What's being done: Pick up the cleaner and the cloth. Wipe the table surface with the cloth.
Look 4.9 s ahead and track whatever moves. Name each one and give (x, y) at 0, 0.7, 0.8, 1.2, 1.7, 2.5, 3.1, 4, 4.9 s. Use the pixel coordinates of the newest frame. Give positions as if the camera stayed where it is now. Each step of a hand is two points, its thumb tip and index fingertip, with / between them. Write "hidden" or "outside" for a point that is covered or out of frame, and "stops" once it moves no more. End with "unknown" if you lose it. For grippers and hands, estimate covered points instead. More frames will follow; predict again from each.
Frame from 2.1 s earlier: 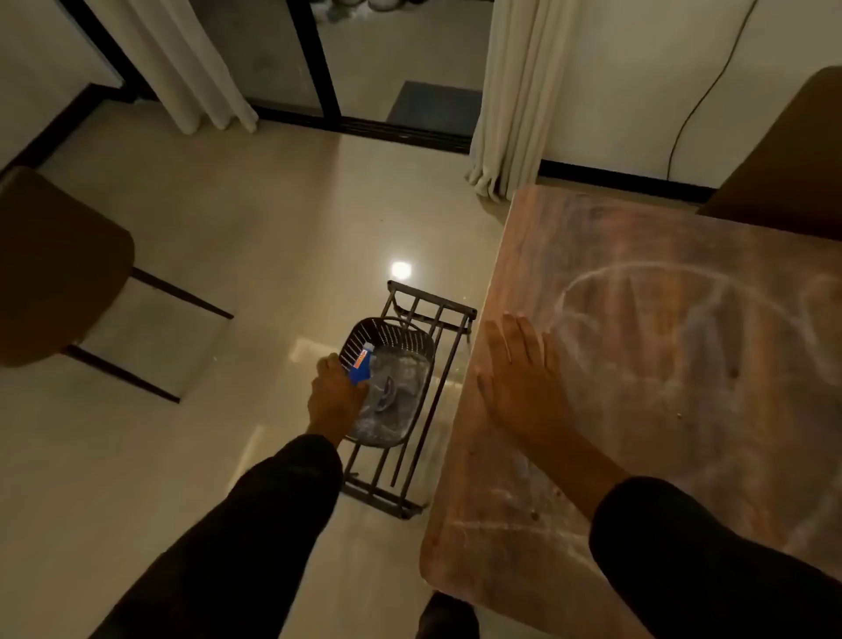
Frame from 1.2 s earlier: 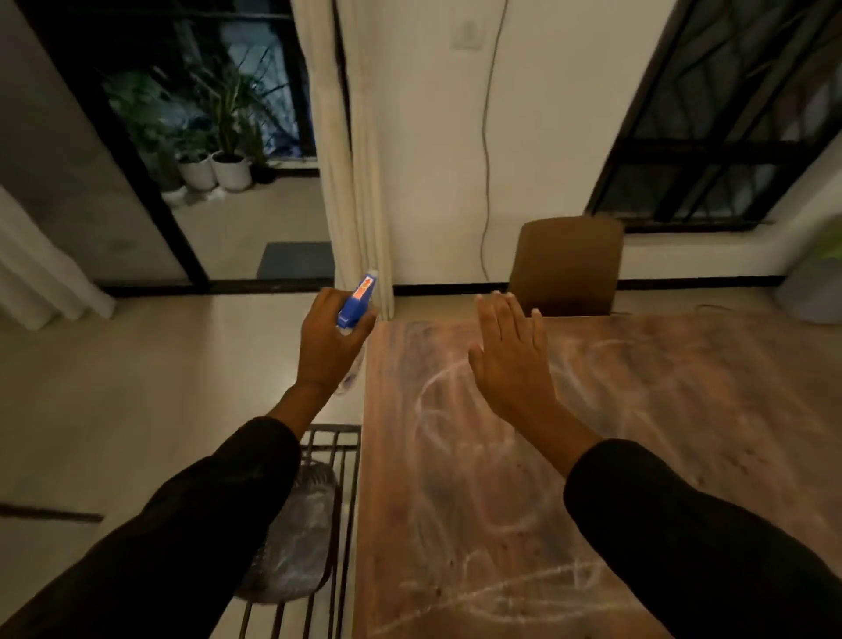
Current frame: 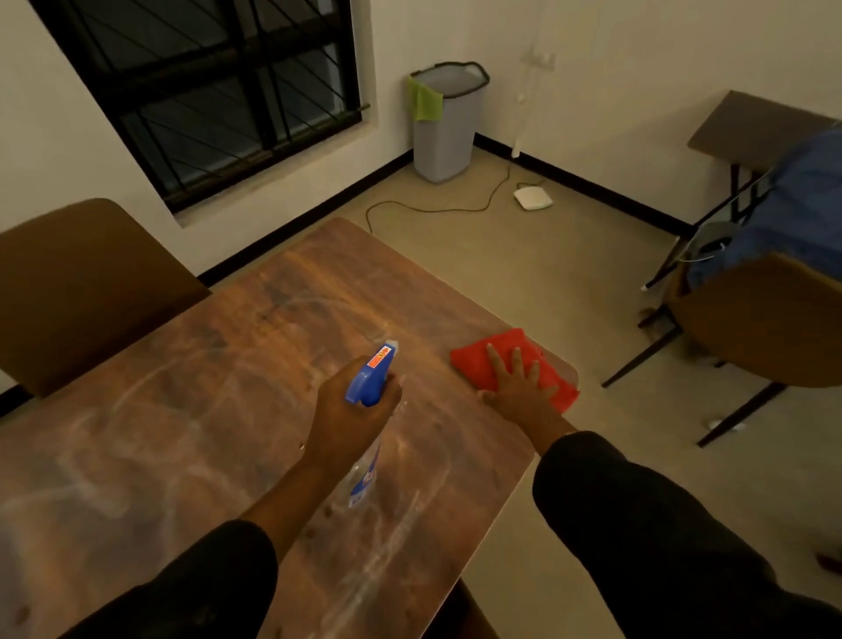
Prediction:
clear spray bottle with blue nozzle: (370, 385) outside outside outside outside outside outside outside outside
red cloth: (510, 366) (77, 433) outside outside outside outside outside outside outside
left hand: (395, 382)/(385, 389) outside outside outside outside outside outside outside outside
right hand: (474, 391)/(490, 346) (155, 413)/(163, 387) (50, 446)/(67, 421) outside outside outside outside outside outside

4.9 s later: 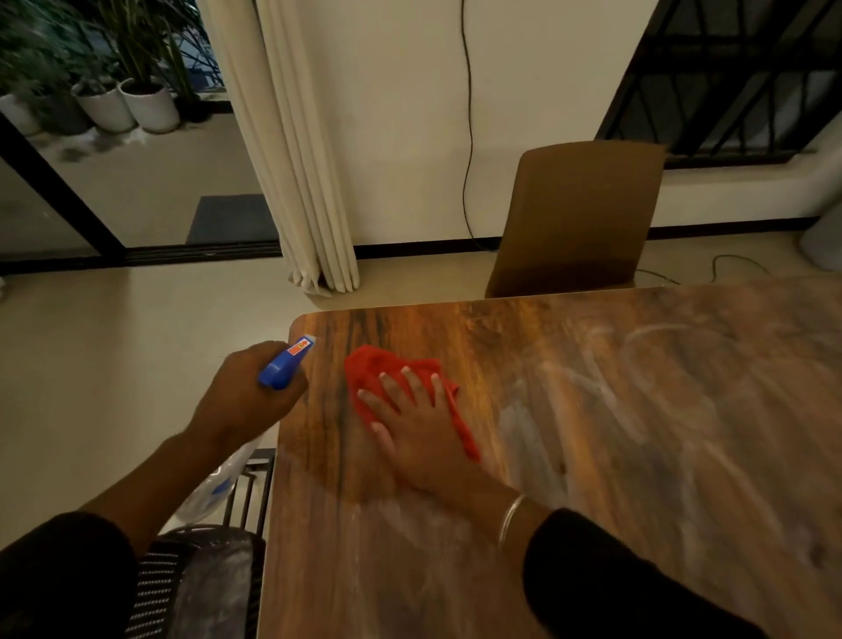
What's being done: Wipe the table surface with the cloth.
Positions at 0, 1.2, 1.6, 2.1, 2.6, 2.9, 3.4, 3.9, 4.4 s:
clear spray bottle with blue nozzle: (282, 368) (256, 391) (398, 335) (500, 314) (527, 293) (536, 302) (510, 315) (339, 358) (450, 342)
red cloth: (408, 395) (356, 466) (565, 441) (636, 395) (593, 314) (549, 344) (547, 468) (330, 514) (588, 419)
left hand: (305, 374)/(299, 376) (278, 393)/(266, 396) (422, 343)/(411, 337) (518, 323)/(515, 326) (548, 303)/(542, 304) (551, 309)/(552, 315) (527, 325)/(514, 331) (357, 368)/(356, 367) (478, 345)/(468, 356)
right hand: (374, 424)/(364, 390) (315, 495)/(321, 442) (524, 461)/(536, 430) (598, 388)/(616, 356) (557, 312)/(568, 284) (532, 351)/(525, 319) (524, 485)/(515, 434) (281, 543)/(284, 488) (562, 423)/(554, 387)

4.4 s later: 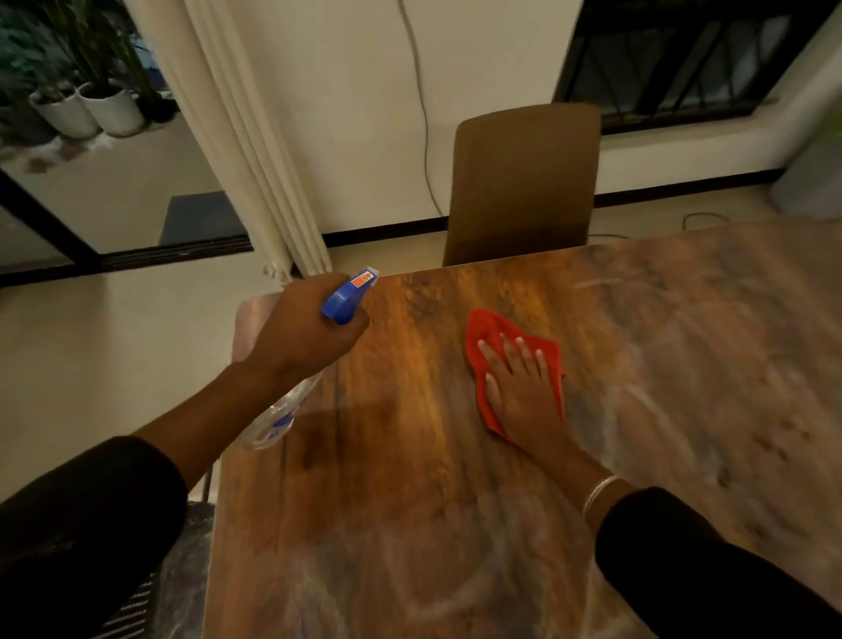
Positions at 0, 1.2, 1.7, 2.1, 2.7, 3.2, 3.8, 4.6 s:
clear spray bottle with blue nozzle: (345, 300) (816, 290) (786, 270) (685, 248) (687, 226) (636, 226) (673, 211) (803, 215)
red cloth: (514, 370) outside outside (608, 377) (795, 311) (714, 271) (687, 248) (823, 232)
left hand: (375, 302)/(361, 312) (818, 302)/(821, 306) (795, 282)/(795, 286) (704, 264)/(701, 257) (699, 239)/(704, 239) (645, 236)/(649, 235) (680, 220)/(689, 218) (825, 223)/(805, 213)
right hand: (489, 375)/(484, 344) outside/(835, 392) outside (575, 393)/(566, 354) (752, 304)/(761, 282) (682, 272)/(686, 248) (666, 249)/(661, 227) (814, 233)/(821, 214)

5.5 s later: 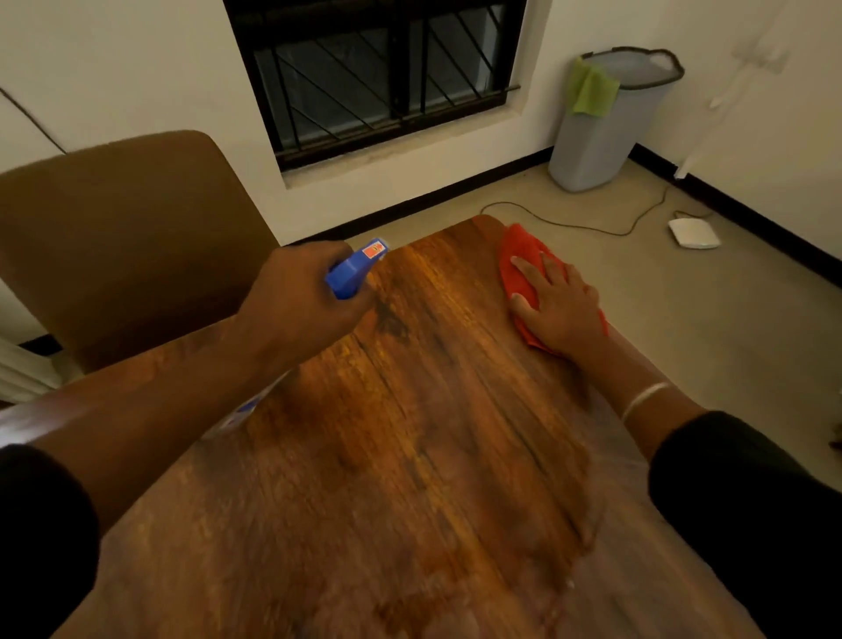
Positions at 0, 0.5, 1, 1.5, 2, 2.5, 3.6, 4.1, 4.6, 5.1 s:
clear spray bottle with blue nozzle: (351, 273) (345, 302) (269, 348) outside outside outside outside outside outside outside
red cloth: (543, 286) (409, 439) (479, 396) (396, 429) outside outside (352, 571) (814, 621) outside outside
left hand: (381, 281)/(369, 269) (374, 311)/(362, 306) (300, 363)/(287, 355) (35, 454)/outside outside outside outside outside outside outside
right hand: (512, 293)/(519, 259) (368, 471)/(355, 419) (425, 413)/(436, 366) (342, 443)/(361, 387) outside outside (302, 572)/(304, 504) outside outside outside

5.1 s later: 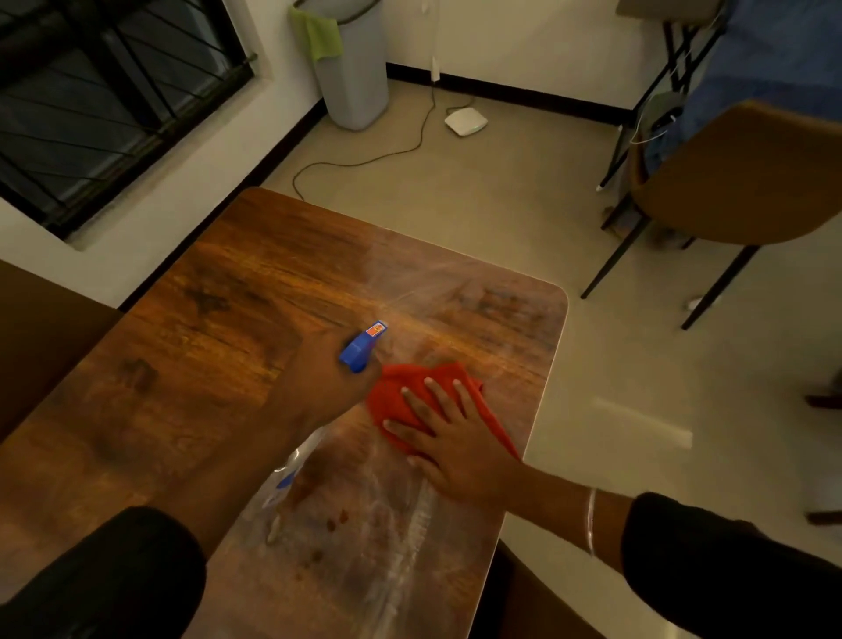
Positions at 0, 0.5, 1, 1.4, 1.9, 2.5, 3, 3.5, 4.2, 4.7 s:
clear spray bottle with blue nozzle: (359, 349) (286, 310) (243, 277) (275, 245) (273, 238) (272, 243) (335, 265) (361, 273) (314, 310) (183, 366)
red cloth: (434, 411) (468, 322) (449, 261) (359, 346) (358, 301) (402, 265) (417, 259) (525, 315) (446, 405) (333, 490)
left hand: (377, 357)/(367, 362) (313, 318)/(296, 327) (273, 272)/(257, 288) (300, 244)/(287, 256) (298, 236)/(287, 248) (299, 240)/(287, 254) (355, 266)/(343, 269) (383, 273)/(375, 275) (338, 310)/(325, 317) (210, 357)/(191, 363)
right hand: (409, 456)/(388, 419) (437, 352)/(432, 317) (415, 272)/(417, 245) (351, 373)/(325, 356) (338, 329)/(319, 306) (378, 280)/(373, 251) (386, 273)/(386, 244) (504, 332)/(498, 297) (432, 444)/(416, 391) (305, 537)/(283, 488)

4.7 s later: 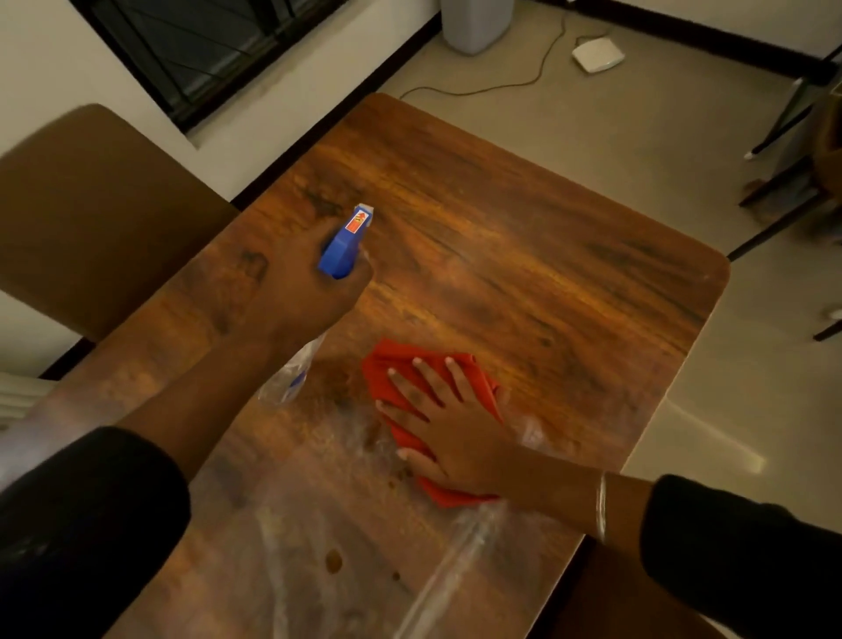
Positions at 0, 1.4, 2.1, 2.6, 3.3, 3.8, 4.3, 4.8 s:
clear spray bottle with blue nozzle: (342, 250) (274, 401) (426, 384) (494, 350) (356, 390) (161, 556) outside outside
red cloth: (432, 415) (575, 399) (595, 410) (676, 297) (678, 268) (380, 408) (221, 585) outside
left hand: (368, 247)/(351, 249) (315, 396)/(283, 425) (458, 386)/(441, 396) (519, 357)/(504, 361) (394, 388)/(380, 385) (206, 533)/(182, 562) outside outside
right hand: (400, 451)/(384, 402) (529, 405)/(533, 354) (545, 421)/(552, 370) (624, 291)/(639, 254) (631, 259)/(653, 231) (352, 442)/(330, 401) (192, 635)/(160, 598) outside

